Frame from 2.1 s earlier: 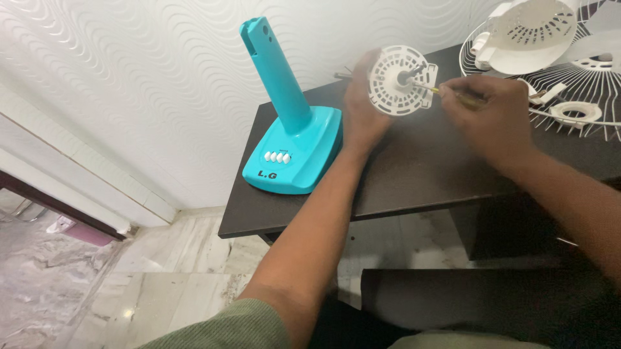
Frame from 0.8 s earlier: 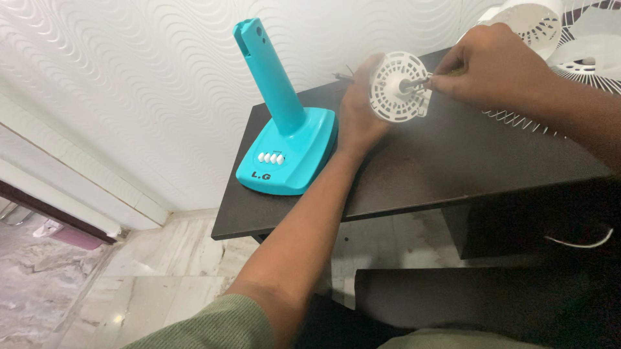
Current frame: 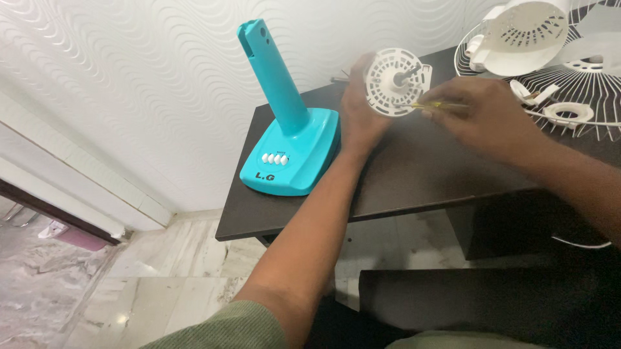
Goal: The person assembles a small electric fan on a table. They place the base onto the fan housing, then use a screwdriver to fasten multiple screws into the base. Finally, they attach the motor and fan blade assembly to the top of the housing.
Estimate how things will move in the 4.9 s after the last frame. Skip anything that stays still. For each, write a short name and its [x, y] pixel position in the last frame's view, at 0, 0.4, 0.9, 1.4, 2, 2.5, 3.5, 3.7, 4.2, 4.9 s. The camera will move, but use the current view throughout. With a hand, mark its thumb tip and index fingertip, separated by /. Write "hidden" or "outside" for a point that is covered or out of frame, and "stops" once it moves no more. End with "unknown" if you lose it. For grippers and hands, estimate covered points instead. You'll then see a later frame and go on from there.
fan motor with white vented cover: [394, 82] [395, 84] [396, 86] [398, 87] [396, 85] [400, 89] [399, 86] [400, 85] [405, 94] [400, 86]
yellow screwdriver: [435, 106] [436, 103] [435, 103] [438, 103] [432, 102] [443, 104] [433, 110] [435, 105] [439, 115] [452, 87]
left hand: [413, 99]/[373, 53] [412, 98]/[375, 52] [412, 98]/[376, 52] [413, 102]/[385, 53] [414, 101]/[375, 52] [412, 102]/[385, 55] [416, 100]/[377, 52] [416, 100]/[379, 53] [408, 105]/[401, 60] [416, 101]/[382, 56]
right hand: [431, 114]/[427, 101] [426, 112]/[424, 101] [420, 107]/[421, 98] [427, 105]/[440, 98] [424, 105]/[430, 103] [433, 110]/[437, 103] [434, 115]/[435, 113] [426, 104]/[435, 103] [445, 110]/[438, 127] [448, 97]/[442, 85]

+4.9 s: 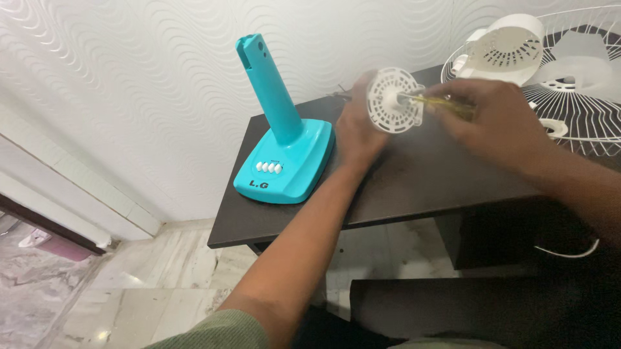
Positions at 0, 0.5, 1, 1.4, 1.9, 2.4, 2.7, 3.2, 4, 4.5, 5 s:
fan motor with white vented cover: [391, 101] [384, 98] [384, 99] [384, 100] [387, 102] [384, 98] [383, 98] [386, 98] [390, 101] [381, 98] [375, 96]
yellow screwdriver: [440, 103] [401, 86] [402, 88] [400, 88] [404, 88] [431, 100] [425, 109] [423, 109] [422, 120] [421, 118] [433, 152]
left hand: [406, 115]/[374, 72] [401, 112]/[362, 70] [406, 114]/[365, 69] [403, 113]/[364, 71] [403, 113]/[368, 70] [401, 110]/[362, 69] [399, 110]/[359, 71] [405, 111]/[363, 69] [404, 114]/[368, 67] [401, 111]/[358, 72] [398, 114]/[351, 77]
right hand: [436, 112]/[431, 100] [400, 96]/[409, 81] [404, 96]/[414, 82] [402, 95]/[411, 82] [406, 86]/[417, 80] [436, 106]/[431, 99] [430, 113]/[427, 107] [424, 112]/[429, 109] [417, 127]/[416, 121] [420, 121]/[422, 121] [429, 166]/[434, 147]

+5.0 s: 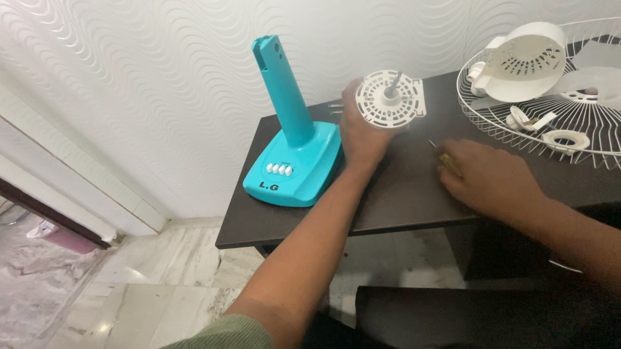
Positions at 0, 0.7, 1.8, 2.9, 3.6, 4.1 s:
fan motor with white vented cover: [387, 101] [403, 112] [390, 119] [391, 99] [386, 102] [403, 120]
left hand: [410, 119]/[363, 81] [405, 123]/[383, 88] [375, 124]/[363, 96] [394, 90]/[374, 73] [357, 89]/[356, 77] [367, 98]/[381, 92]
right hand: [440, 173]/[445, 154] [433, 174]/[440, 159] [437, 171]/[446, 157] [436, 170]/[446, 158] [446, 136]/[449, 119] [431, 135]/[437, 110]

